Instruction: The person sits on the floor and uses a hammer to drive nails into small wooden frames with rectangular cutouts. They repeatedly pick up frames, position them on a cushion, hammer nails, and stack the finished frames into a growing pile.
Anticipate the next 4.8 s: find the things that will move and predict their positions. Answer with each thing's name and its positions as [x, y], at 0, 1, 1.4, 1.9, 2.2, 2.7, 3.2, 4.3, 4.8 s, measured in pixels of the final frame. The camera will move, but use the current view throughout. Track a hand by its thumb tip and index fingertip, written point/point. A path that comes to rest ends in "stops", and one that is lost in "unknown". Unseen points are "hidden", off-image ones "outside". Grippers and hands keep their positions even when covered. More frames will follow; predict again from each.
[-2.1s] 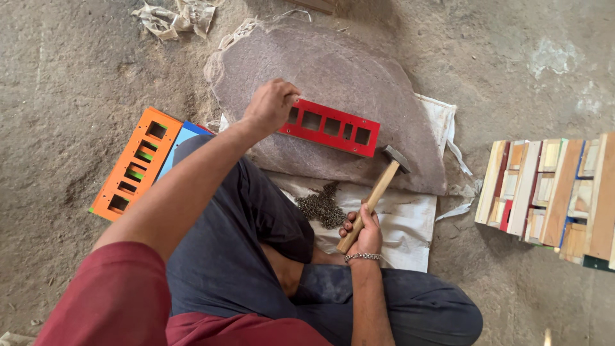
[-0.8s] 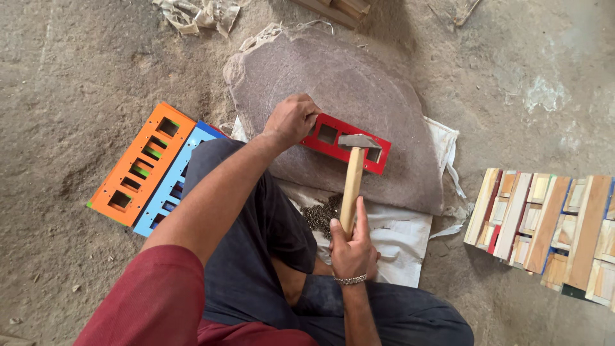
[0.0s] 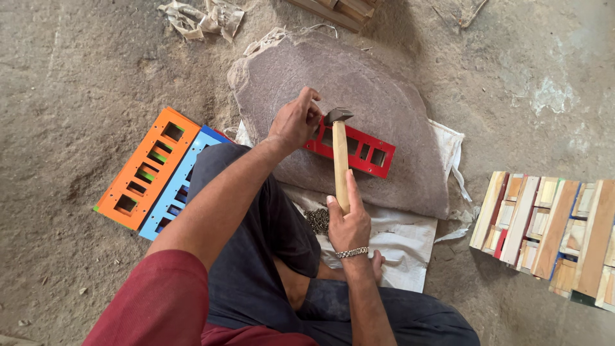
hammer with wooden handle: [340, 161] [341, 160] [494, 128] [354, 171] [347, 173] [340, 161] [344, 158] [515, 284] [370, 153]
left hand: [318, 117]/[317, 100] [316, 118]/[312, 96] [316, 120]/[317, 92] [322, 121]/[323, 117] [319, 119]/[323, 119] [319, 118]/[321, 102] [316, 117]/[315, 96] [304, 108]/[306, 93] [307, 106]/[306, 95]
right hand: [329, 197]/[352, 170] [330, 195]/[351, 168] [401, 196]/[460, 178] [335, 213]/[363, 189] [330, 212]/[354, 188] [329, 197]/[350, 170] [330, 194]/[351, 166] [415, 237]/[445, 233] [336, 188]/[365, 170]

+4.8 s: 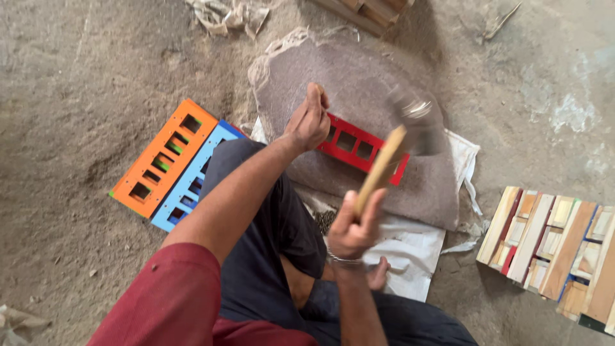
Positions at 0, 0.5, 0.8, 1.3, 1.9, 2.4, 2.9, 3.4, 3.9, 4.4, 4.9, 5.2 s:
hammer with wooden handle: [384, 159] [358, 163] [396, 210] [391, 224] [391, 222] [411, 204] [383, 191] [394, 226] [385, 226] [388, 217] [377, 209] [378, 213]
red-faced wooden frame with cutouts: [359, 148] [362, 149] [368, 157] [343, 134] [355, 145] [356, 155] [358, 155] [353, 140] [341, 154] stops
left hand: [323, 107]/[323, 96] [324, 110]/[324, 93] [336, 151]/[353, 119] [336, 191]/[325, 150] [330, 154]/[353, 121] [345, 168]/[358, 131] [345, 165]/[357, 133] [335, 159]/[354, 117] [331, 240]/[336, 228] [332, 236]/[333, 236] [348, 164]/[351, 160] [365, 142]/[367, 138]
right hand: [347, 191]/[378, 175] [341, 198]/[366, 176] [367, 238]/[398, 224] [369, 237]/[395, 228] [369, 235]/[391, 225] [384, 241]/[413, 223] [368, 230]/[393, 206] [374, 241]/[394, 226] [376, 235]/[387, 220] [368, 232]/[393, 218] [356, 230]/[381, 214] [362, 231]/[380, 217]

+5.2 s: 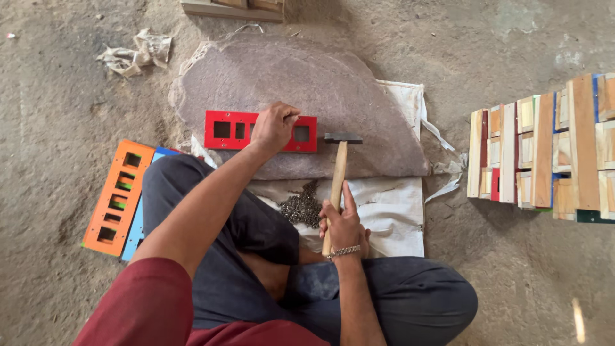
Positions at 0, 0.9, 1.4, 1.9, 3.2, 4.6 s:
hammer with wooden handle: [338, 180] [338, 181] [338, 178] [338, 179] [339, 171] [327, 157]
left hand: [297, 116]/[299, 112] [297, 113]/[297, 113] [308, 120]/[300, 109] [302, 101]/[298, 103] [302, 125]/[302, 123] [302, 124]/[296, 99]
right hand: [325, 202]/[344, 183] [327, 201]/[343, 183] [327, 200]/[344, 183] [325, 199]/[343, 180] [322, 202]/[346, 179] [318, 193]/[334, 166]

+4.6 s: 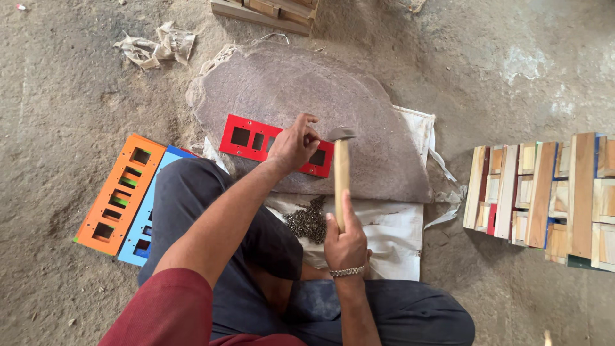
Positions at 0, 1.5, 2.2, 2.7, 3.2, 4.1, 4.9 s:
hammer with wooden handle: [342, 179] [354, 171] [362, 216] [367, 213] [367, 213] [368, 215] [353, 201]
red-faced wooden frame with cutouts: [277, 146] [279, 147] [279, 146] [321, 153] stops
left hand: [319, 142]/[316, 117] [308, 139]/[308, 121] [288, 160]/[291, 117] [292, 166]/[318, 127] [310, 229]/[311, 226] [286, 124]/[288, 120] [296, 132]/[298, 130]
right hand: [330, 213]/[348, 189] [336, 211]/[356, 192] [346, 227]/[365, 210] [355, 221]/[372, 209] [354, 219]/[370, 207] [354, 222]/[372, 210] [330, 231]/[358, 210]

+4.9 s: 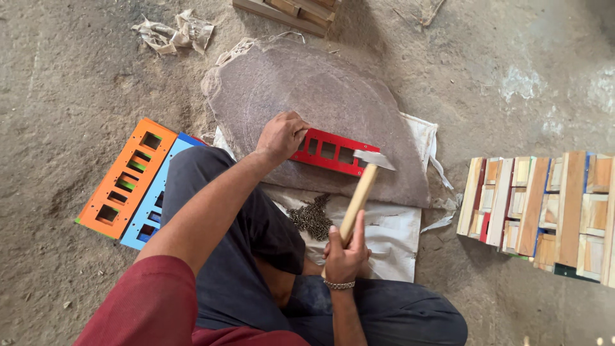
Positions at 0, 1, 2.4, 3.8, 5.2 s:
hammer with wooden handle: [357, 200] [326, 168] [349, 157] [332, 157] [352, 209]
red-faced wooden frame with cutouts: [330, 151] [331, 152] [328, 151] [325, 150] [332, 165]
left hand: [306, 129]/[308, 128] [305, 129]/[307, 109] [297, 117]/[297, 106] [289, 117]/[286, 104] [317, 200]/[314, 176]
right hand: [333, 227]/[361, 209] [316, 202]/[333, 174] [328, 214]/[361, 191] [314, 198]/[333, 176] [344, 222]/[359, 215]

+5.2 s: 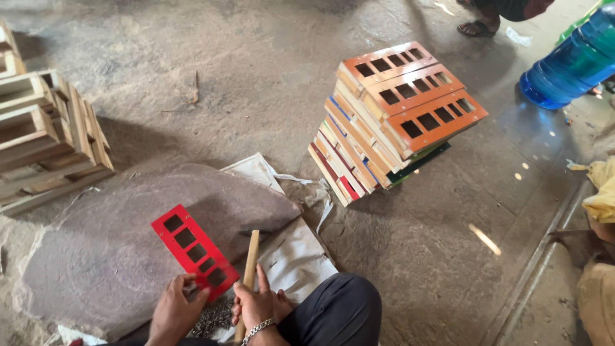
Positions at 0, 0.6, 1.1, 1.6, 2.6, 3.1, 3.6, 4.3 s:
red-faced wooden frame with cutouts: [195, 253] [199, 249] [180, 259] [275, 218] [451, 64] hidden hidden hidden
plain wooden frame: [17, 135] [17, 135] [17, 135] [17, 135] [17, 135] [17, 135] [17, 135] outside
left hand: [205, 292]/[190, 274] [227, 294]/[202, 251] [221, 299]/[184, 262] [288, 321]/[238, 282] [292, 264]/[275, 261] [283, 341]/[284, 320] outside outside
right hand: [240, 287]/[259, 266] [237, 279]/[256, 256] [226, 280]/[250, 260] [330, 257]/[340, 234] [495, 73]/[494, 81] [328, 188]/[361, 162] [244, 287]/[259, 249] [242, 284]/[263, 246]

